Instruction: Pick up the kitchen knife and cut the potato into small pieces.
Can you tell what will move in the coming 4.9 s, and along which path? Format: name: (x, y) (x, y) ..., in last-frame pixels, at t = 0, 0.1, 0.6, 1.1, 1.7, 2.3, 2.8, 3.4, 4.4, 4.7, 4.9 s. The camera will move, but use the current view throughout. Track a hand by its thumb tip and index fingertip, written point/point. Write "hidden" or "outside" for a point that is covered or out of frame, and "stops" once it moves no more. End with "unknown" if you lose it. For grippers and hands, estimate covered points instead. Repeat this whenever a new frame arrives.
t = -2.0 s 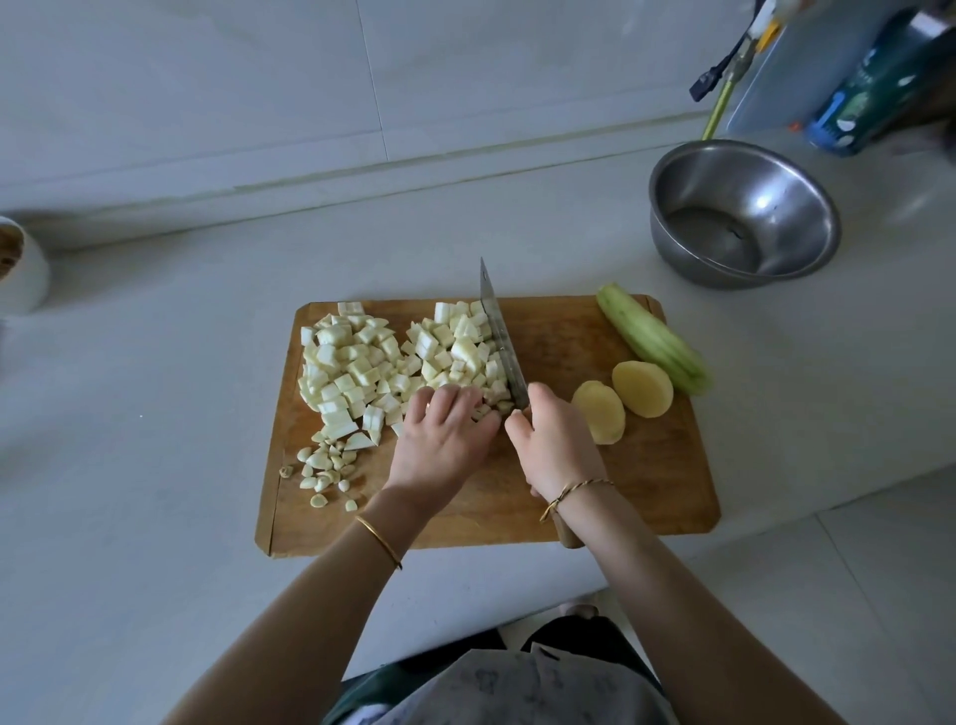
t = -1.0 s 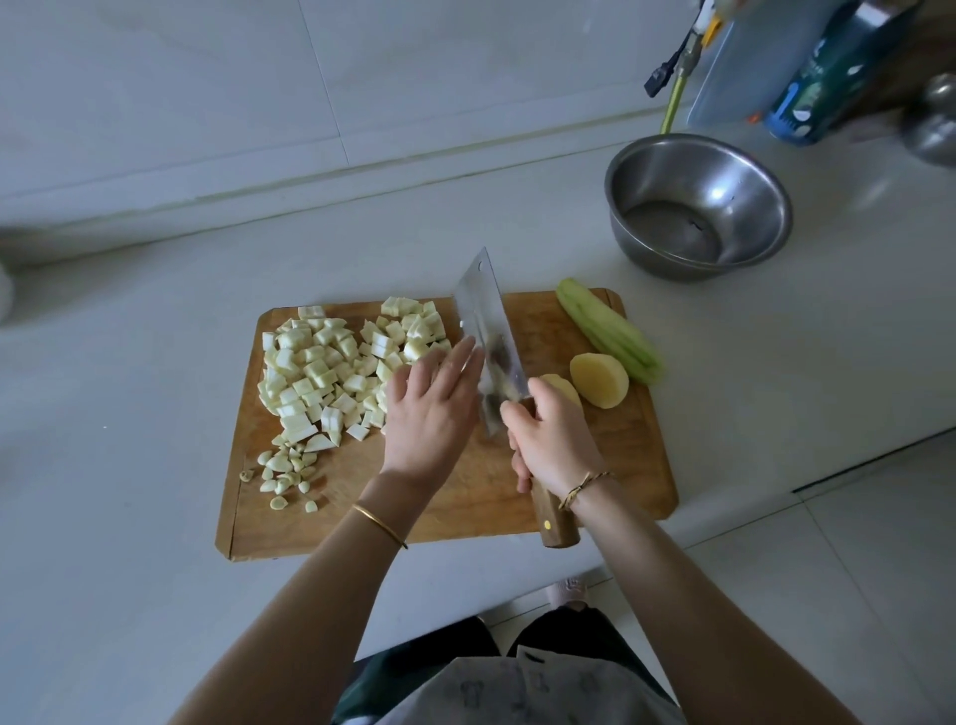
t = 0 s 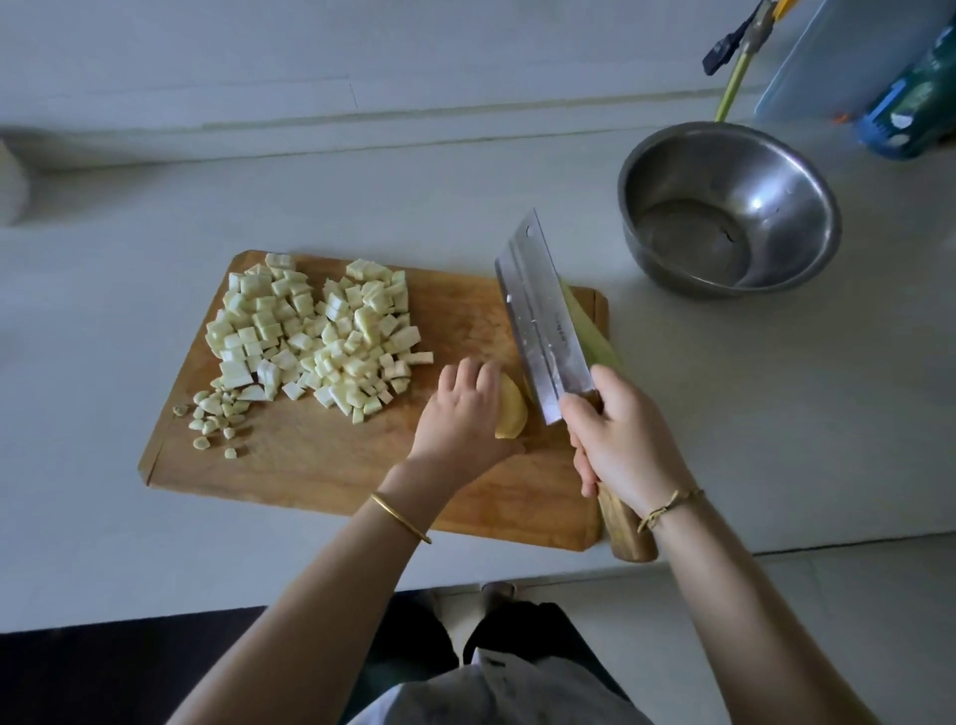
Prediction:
steel cleaver with wooden handle: (560, 356) (554, 362) (529, 355) (510, 352) (537, 336) (524, 331) (520, 329) (520, 333) (522, 337) (516, 333) (507, 337)
peeled yellow potato half: (500, 405) (502, 406) (489, 369) stops
left hand: (523, 447)/(495, 360) (521, 440)/(498, 364) (510, 382)/(469, 315) (496, 388)/(490, 325) (498, 378)/(491, 333) (492, 374)/(487, 333) (490, 374)/(487, 334) (490, 374)/(484, 337) (489, 375)/(481, 340) stops
right hand: (568, 392)/(592, 416) (564, 400)/(585, 420) (532, 389)/(535, 396) (508, 391)/(516, 400) (543, 368)/(560, 393) (531, 361)/(545, 386) (531, 354)/(540, 378) (535, 362)/(548, 385) (535, 364)/(545, 387) (529, 358)/(528, 375) (522, 361)/(525, 380)

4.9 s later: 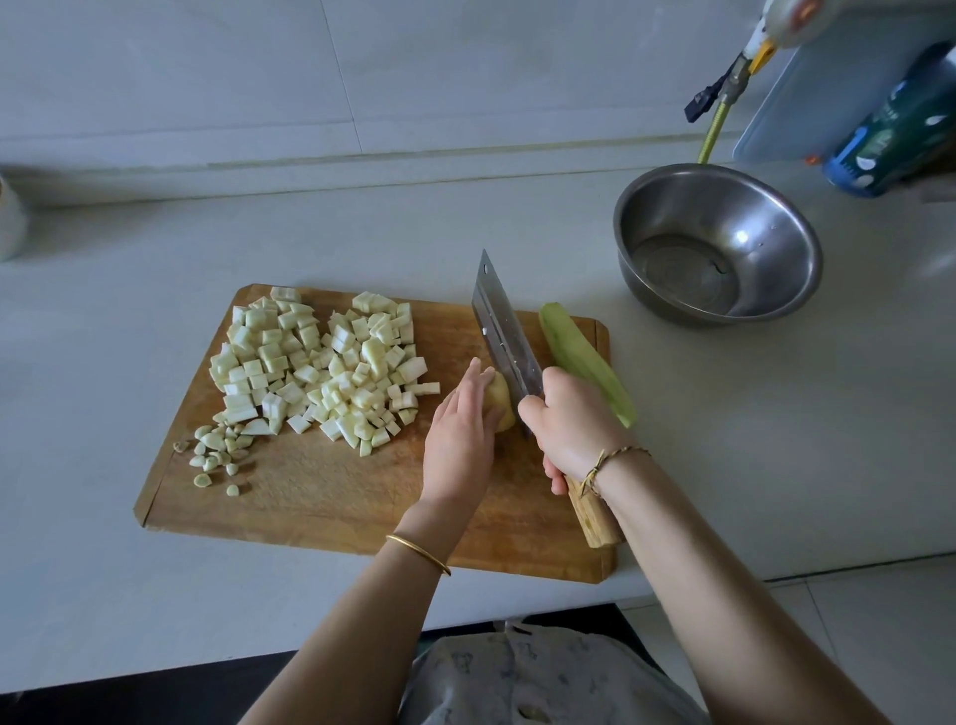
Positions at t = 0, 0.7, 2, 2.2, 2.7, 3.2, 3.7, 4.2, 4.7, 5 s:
steel cleaver with wooden handle: (518, 366) (523, 369) (505, 373) (501, 377) (518, 369) (513, 370) (513, 369) (502, 371) (500, 379) (530, 367)
right hand: (533, 390)/(537, 409) (536, 406)/(549, 427) (524, 405)/(529, 423) (515, 414)/(520, 431) (534, 403)/(547, 429) (529, 400)/(541, 427) (530, 401)/(539, 420) (518, 401)/(524, 422) (512, 418)/(517, 437) (542, 398)/(554, 413)

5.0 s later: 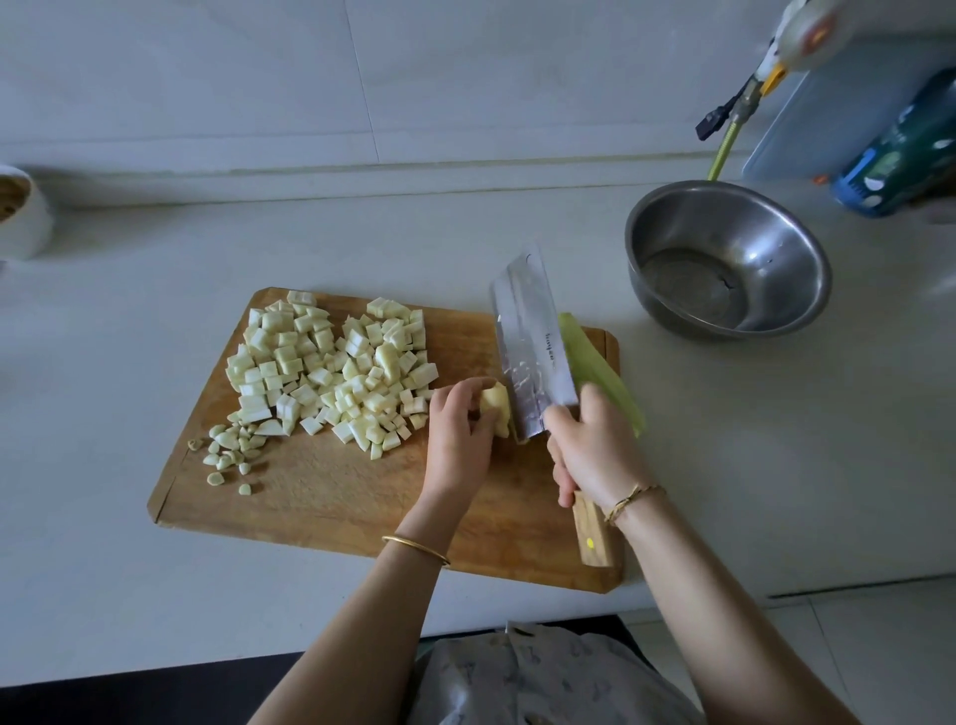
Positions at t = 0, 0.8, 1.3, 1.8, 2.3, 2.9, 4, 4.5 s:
steel cleaver with wooden handle: (542, 375) (533, 362) (564, 339) (575, 346) (600, 349) (602, 347) (556, 379) (542, 381)
peeled yellow potato half: (499, 410) (522, 428) (486, 400) (500, 404) (529, 395) (532, 406) (497, 419) (495, 416)
left hand: (488, 408)/(490, 378) (452, 324)/(526, 328) (437, 353)/(473, 361) (455, 411)/(451, 382) (546, 415)/(508, 350) (529, 434)/(531, 372) (496, 447)/(504, 365) (504, 449)/(473, 370)
right hand: (553, 406)/(565, 421) (551, 399)/(565, 416) (577, 379)/(585, 392) (585, 381)/(587, 393) (605, 383)/(615, 396) (608, 385)/(622, 397) (566, 409)/(574, 418) (558, 410)/(563, 415)

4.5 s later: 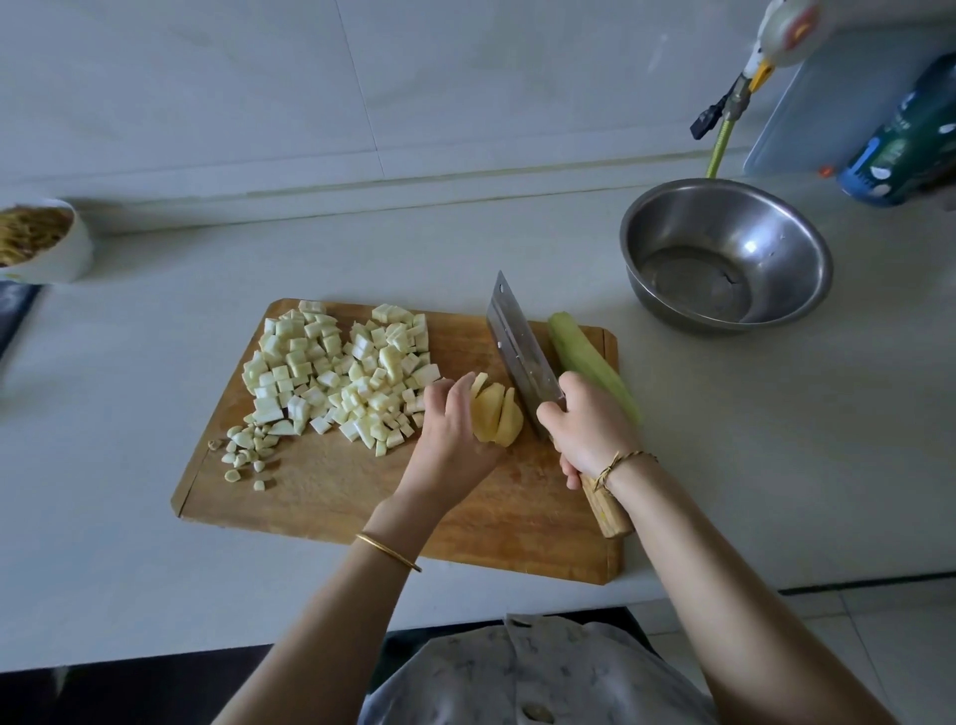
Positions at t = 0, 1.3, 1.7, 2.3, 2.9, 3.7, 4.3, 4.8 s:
steel cleaver with wooden handle: (535, 375) (553, 385) (541, 376) (548, 360) (528, 366) (526, 358) (535, 355) (521, 360)
peeled yellow potato half: (493, 413) (501, 387) stops
left hand: (502, 445)/(471, 368) (507, 421)/(499, 345) (502, 414)/(485, 335) (509, 380)/(497, 366) (501, 380)/(498, 373) (501, 380)/(497, 379) (501, 378)/(496, 369) (496, 378)/(494, 377)

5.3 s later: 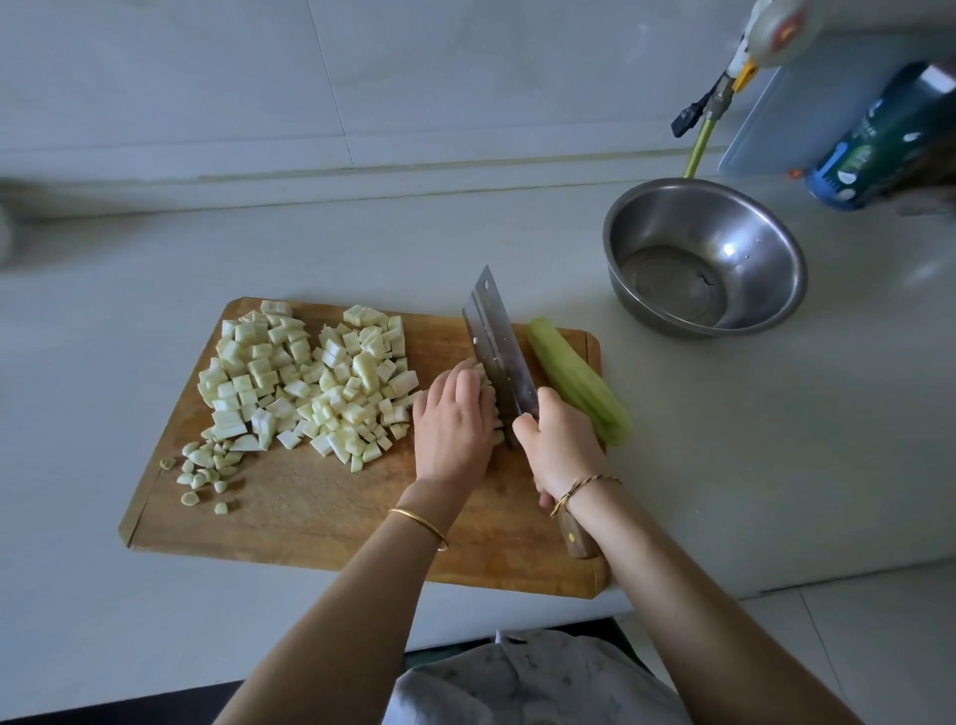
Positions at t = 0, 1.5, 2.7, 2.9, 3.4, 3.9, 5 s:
steel cleaver with wooden handle: (512, 378) (511, 382) (493, 386) (491, 389) (506, 385) (500, 394) (490, 382)
left hand: (484, 388)/(477, 388) (478, 396)/(473, 384) (473, 421)/(470, 404) (473, 420)/(471, 404) (447, 383)/(450, 365) (453, 391)/(450, 379) (456, 398)/(456, 396)
right hand: (525, 415)/(534, 425) (528, 416)/(535, 430) (506, 421)/(506, 429) (506, 425)/(508, 430) (529, 418)/(540, 437) (523, 426)/(533, 444) (505, 421)/(508, 426)

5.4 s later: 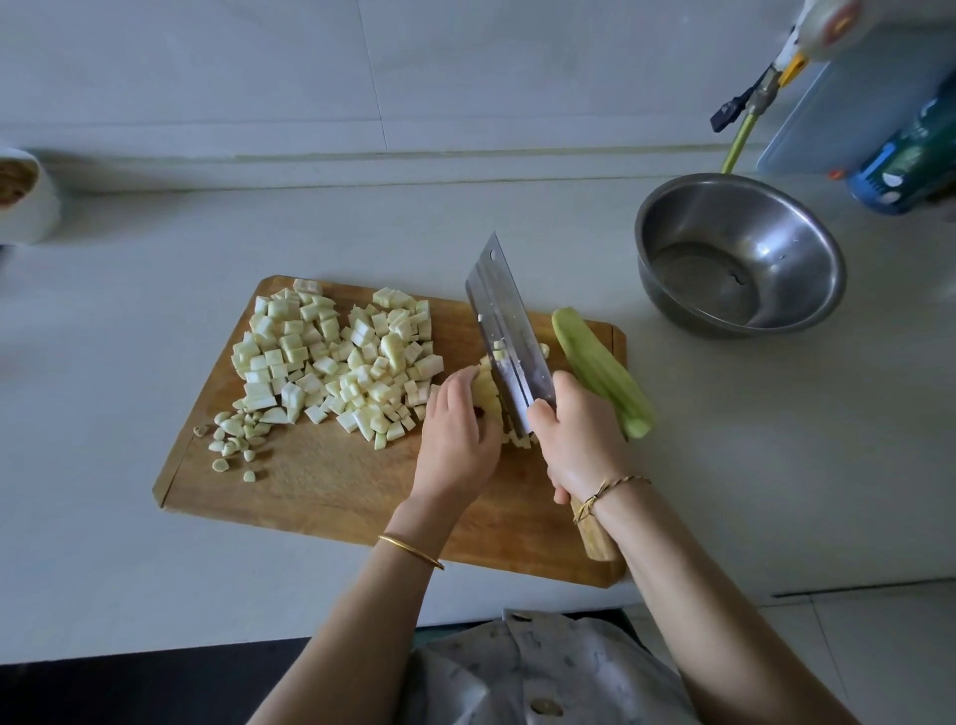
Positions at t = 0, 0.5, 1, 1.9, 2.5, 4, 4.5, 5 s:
steel cleaver with wooden handle: (521, 366) (512, 376) (499, 372) (505, 372) (507, 387) (502, 384) (495, 381) (508, 370)
left hand: (484, 412)/(473, 367) (487, 431)/(472, 375) (480, 428)/(467, 383) (478, 420)/(471, 377) (483, 432)/(471, 389) (467, 421)/(467, 399) (463, 418)/(471, 413) (464, 411)/(474, 399)
right hand: (541, 397)/(543, 415) (535, 406)/(533, 419) (515, 406)/(517, 414) (526, 405)/(523, 415) (530, 423)/(532, 431) (525, 418)/(525, 404) (514, 416)/(517, 422) (531, 399)/(535, 413)

